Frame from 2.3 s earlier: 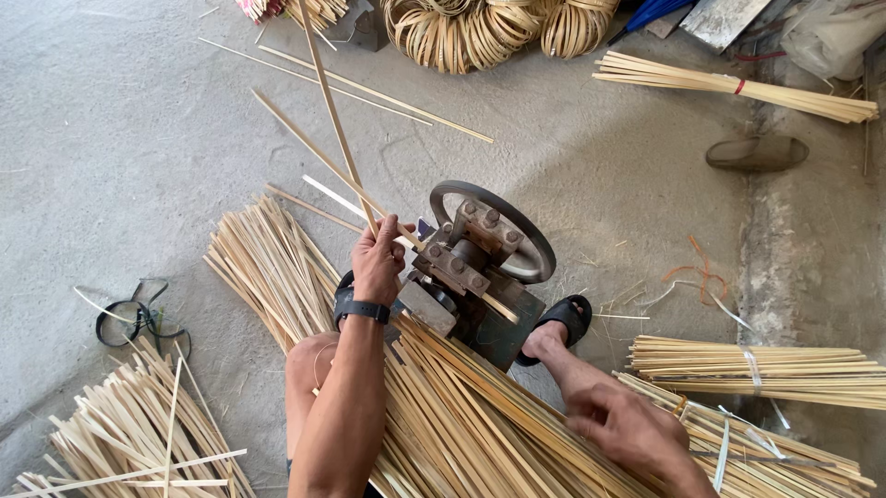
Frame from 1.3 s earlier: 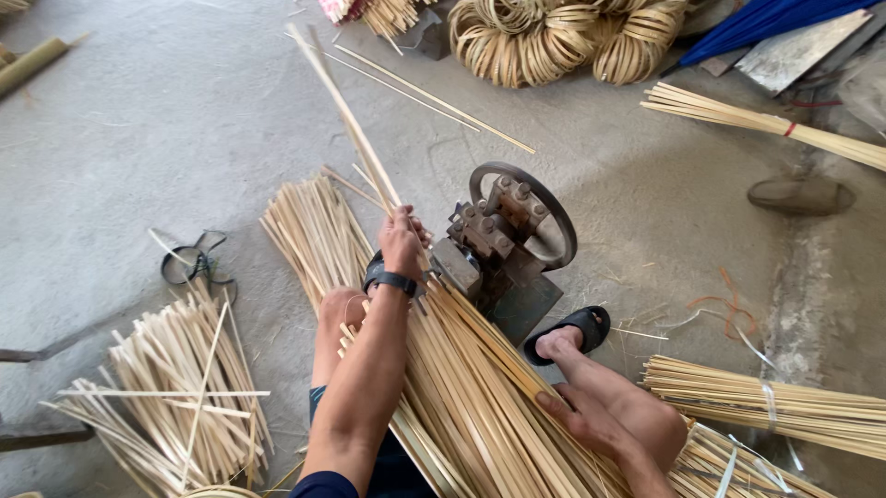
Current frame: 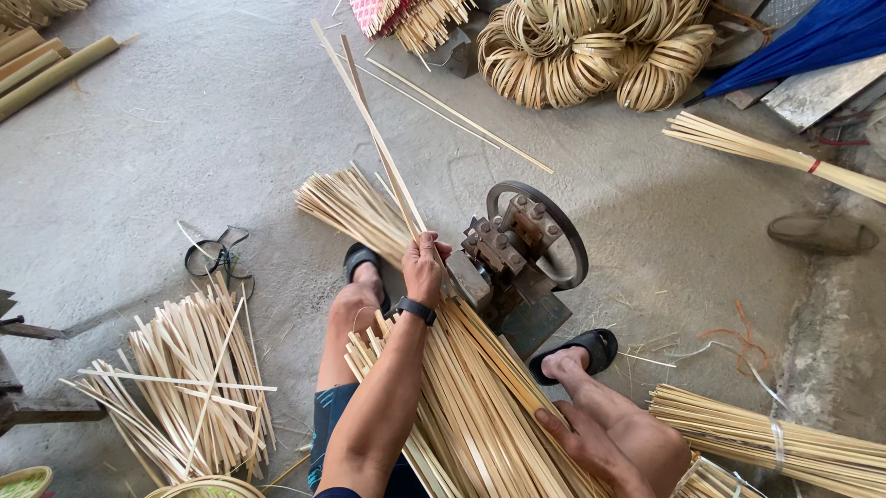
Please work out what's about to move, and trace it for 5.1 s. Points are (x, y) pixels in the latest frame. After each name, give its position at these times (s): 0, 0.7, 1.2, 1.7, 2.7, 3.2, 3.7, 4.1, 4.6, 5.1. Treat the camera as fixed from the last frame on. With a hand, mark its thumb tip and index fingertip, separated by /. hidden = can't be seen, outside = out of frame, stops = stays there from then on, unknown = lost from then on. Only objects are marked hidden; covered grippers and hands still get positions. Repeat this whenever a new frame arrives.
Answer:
bunch of split bamboo strips: (383, 155) (372, 154) (400, 136) (426, 144) (431, 149) (441, 159) (411, 156) (418, 152) (431, 168) (399, 161)
large bundle of flat bamboo strips: (478, 415) (475, 417) (508, 423) stops
flat bamboo strip: hidden hidden (570, 371) (528, 318) hidden hidden hidden hidden hidden hidden
flat bamboo strip: hidden hidden hidden hidden (550, 343) (400, 138) hidden hidden hidden hidden
flat bamboo strip: hidden hidden hidden hidden hidden hidden (579, 421) (586, 387) (454, 215) hidden
left hand: (426, 233)/(437, 236) (414, 227)/(425, 232) (429, 220)/(432, 229) (457, 219)/(456, 227) (459, 225)/(455, 227) (461, 217)/(466, 228) (435, 214)/(440, 213) (445, 219)/(453, 221) (457, 223)/(464, 233) (433, 211)/(443, 211)
right hand: (558, 407)/(565, 358) (565, 407)/(561, 407) (614, 416)/(612, 406) (599, 431)/(600, 424) (603, 414)/(604, 392) (585, 459)/(587, 450) (640, 479)/(639, 472) (653, 459)/(651, 456) (586, 469)/(586, 460) (618, 479)/(627, 477)

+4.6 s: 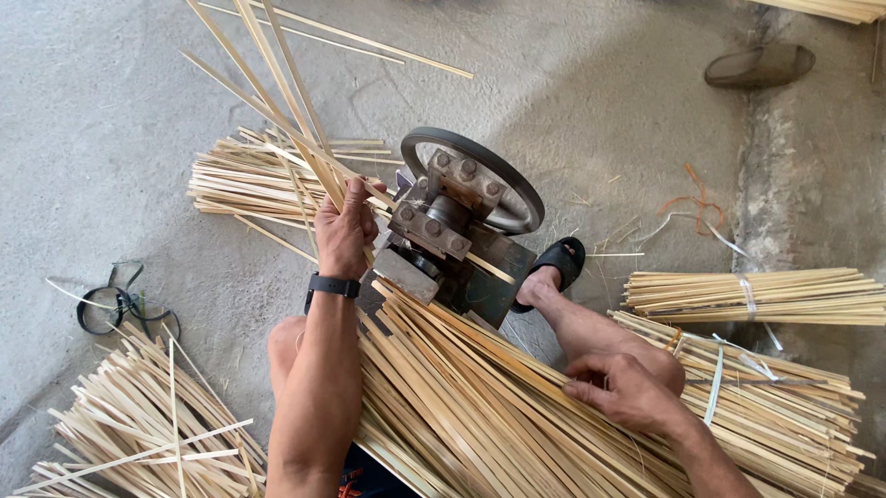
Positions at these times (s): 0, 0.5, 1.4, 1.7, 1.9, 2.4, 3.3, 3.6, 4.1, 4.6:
bunch of split bamboo strips: (291, 122) (244, 124) (281, 98) (286, 107) (248, 113) (273, 110) (236, 124) (281, 102) (283, 108) (225, 121)
flat bamboo strip: hidden (542, 352) (477, 258) (232, 97) hidden hidden hidden hidden hidden hidden
flat bamboo strip: hidden hidden hidden hidden (581, 315) (519, 287) hidden hidden hidden hidden
flat bamboo strip: hidden hidden hidden hidden hidden hidden (541, 296) (516, 284) (220, 105) hidden
left hand: (353, 182)/(367, 190) (318, 175)/(332, 170) (359, 179)/(375, 192) (355, 181)/(370, 187) (336, 176)/(348, 178) (350, 184)/(348, 185) (327, 175)/(335, 182) (364, 181)/(365, 185) (350, 180)/(356, 181) (323, 183)/(325, 175)
right hand: (567, 391)/(565, 377) (599, 388)/(607, 382) (578, 366)/(587, 341) (586, 381)/(587, 380) (624, 360)/(622, 344) (571, 336)/(569, 309) (580, 335)/(575, 317) (579, 342)/(587, 314) (582, 404)/(580, 396) (647, 367)/(643, 357)

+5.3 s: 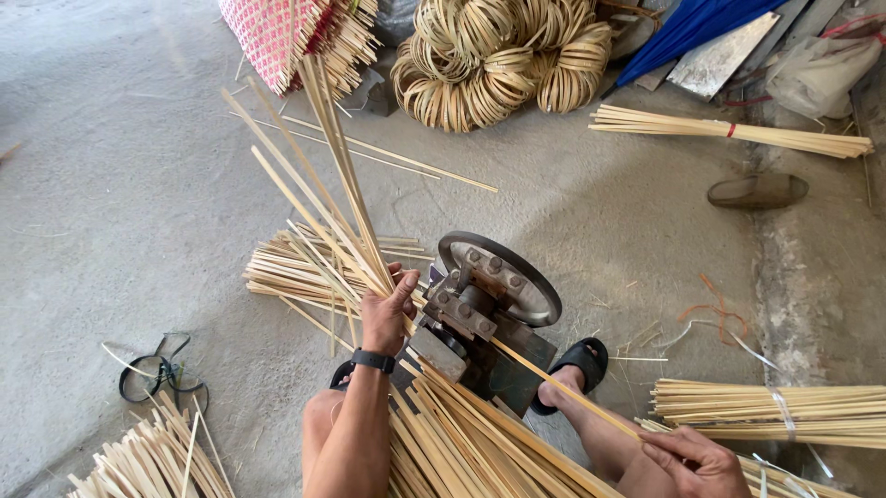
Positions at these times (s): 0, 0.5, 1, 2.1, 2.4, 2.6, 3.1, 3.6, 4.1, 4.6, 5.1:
bunch of split bamboo strips: (332, 201) (328, 196) (294, 236) (340, 174) (341, 177) (342, 181) (287, 200) (320, 192) (304, 199) (319, 173) (137, 292)
flat bamboo strip: hidden hidden hidden (559, 383) (381, 243) (305, 186) hidden hidden hidden hidden hidden
flat bamboo strip: hidden hidden hidden hidden hidden hidden (586, 391) (556, 385) hidden hidden hidden
left hand: (410, 278)/(401, 266) (404, 270)/(417, 277) (368, 270)/(379, 279) (411, 271)/(401, 260) (400, 260)/(414, 269) (403, 260)/(416, 270) (363, 253)/(370, 261) (406, 268)/(389, 261) (381, 245)/(378, 242) (392, 291)/(387, 284) (232, 402)/(212, 387)
right hand: (653, 452)/(651, 434) (646, 453)/(642, 437) (651, 445)/(648, 431) (636, 437)/(633, 425) (618, 473)/(620, 457) (602, 485)/(605, 480) (675, 460)/(675, 447) (622, 446)/(623, 432) (607, 455)/(610, 440) (443, 347)/(448, 311) (531, 309)/(521, 319)

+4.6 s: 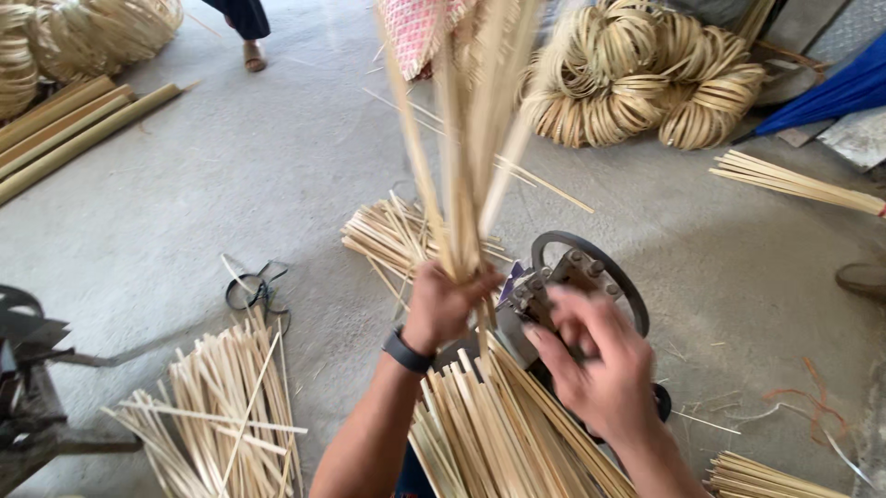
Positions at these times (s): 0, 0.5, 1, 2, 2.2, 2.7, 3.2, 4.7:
bunch of split bamboo strips: (464, 152) (280, 221) (217, 357) hidden hidden hidden hidden hidden
bunch of split bamboo strips: hidden hidden hidden (576, 342) (476, 216) (418, 177) (467, 174) (469, 183)
flat bamboo strip: hidden hidden hidden hidden hidden (652, 447) (616, 389) hidden
left hand: (498, 273)/(494, 267) (325, 335)/(312, 318) (265, 408)/(224, 408) (499, 245)/(486, 239) (496, 242)/(497, 236) (461, 231)/(464, 220) (487, 242)/(492, 245) (495, 249)/(495, 251)
right hand: (544, 334)/(557, 303) (640, 325)/(622, 333) unknown

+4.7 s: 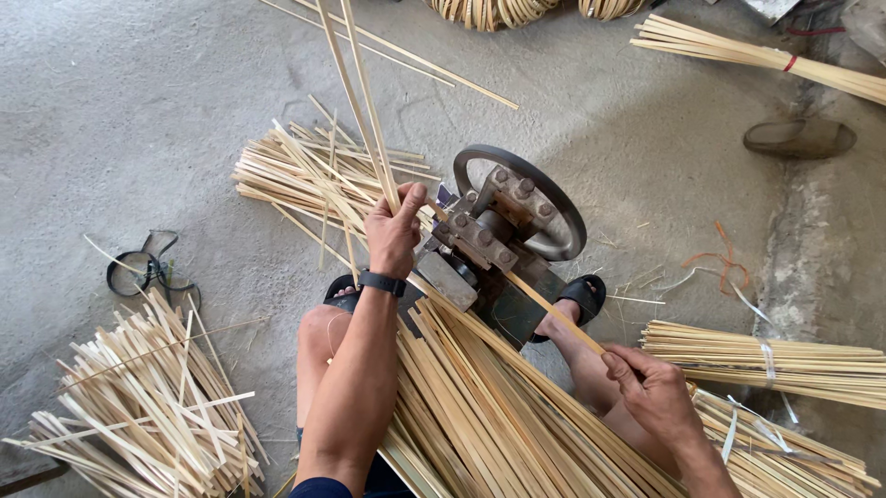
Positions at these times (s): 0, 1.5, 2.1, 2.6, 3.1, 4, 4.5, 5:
bunch of split bamboo strips: (367, 111) (359, 117) (360, 102) (354, 107) (284, 117) (364, 109) (364, 116) (290, 117)
flat bamboo strip: hidden (603, 339) (585, 333) (547, 305) hidden hidden hidden hidden
flat bamboo strip: hidden hidden hidden hidden (563, 371) (595, 346) (421, 199) hidden
flat bamboo strip: hidden hidden hidden hidden hidden hidden (574, 387) (605, 366)
left hand: (415, 188)/(415, 190) (394, 186)/(407, 179) (424, 190)/(420, 183) (419, 189)/(419, 185) (376, 179)/(385, 182) (416, 189)/(418, 185) (419, 190)/(423, 197) (362, 179)/(374, 178)
right hand: (607, 360)/(607, 348) (682, 395)/(685, 401) (657, 377)/(662, 379) (620, 390)/(626, 380) (650, 416)/(650, 401) (681, 414)/(681, 401) (627, 412)/(631, 396) (691, 425)/(688, 410)

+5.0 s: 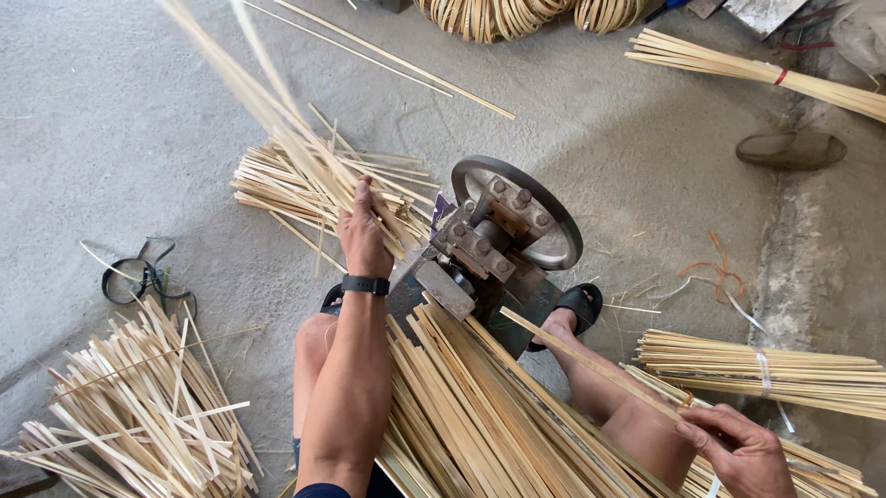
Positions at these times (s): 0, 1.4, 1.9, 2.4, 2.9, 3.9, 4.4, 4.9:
bunch of split bamboo strips: (291, 125) (327, 133) (348, 130) (369, 131) (302, 125) (368, 128) (317, 127) (336, 118)
flat bamboo strip: hidden (566, 390) (583, 347) (330, 109) hidden hidden hidden hidden
flat bamboo strip: hidden hidden hidden hidden (590, 382) (410, 191) hidden hidden
flat bamboo strip: hidden hidden hidden hidden hidden hidden (572, 341) (548, 321)
left hand: (361, 185)/(373, 184) (378, 181)/(391, 184) (402, 193)/(404, 190) (414, 194)/(420, 195) (368, 185)/(380, 184) (416, 193)/(418, 188) (382, 188)/(394, 187) (402, 195)/(396, 188)
right hand: (687, 430)/(684, 415) (618, 427)/(619, 421) (631, 399)/(630, 380) (585, 436)/(581, 432) (621, 432)/(616, 411) (580, 408)/(582, 393) (619, 387)/(613, 376) (596, 357)/(591, 345)

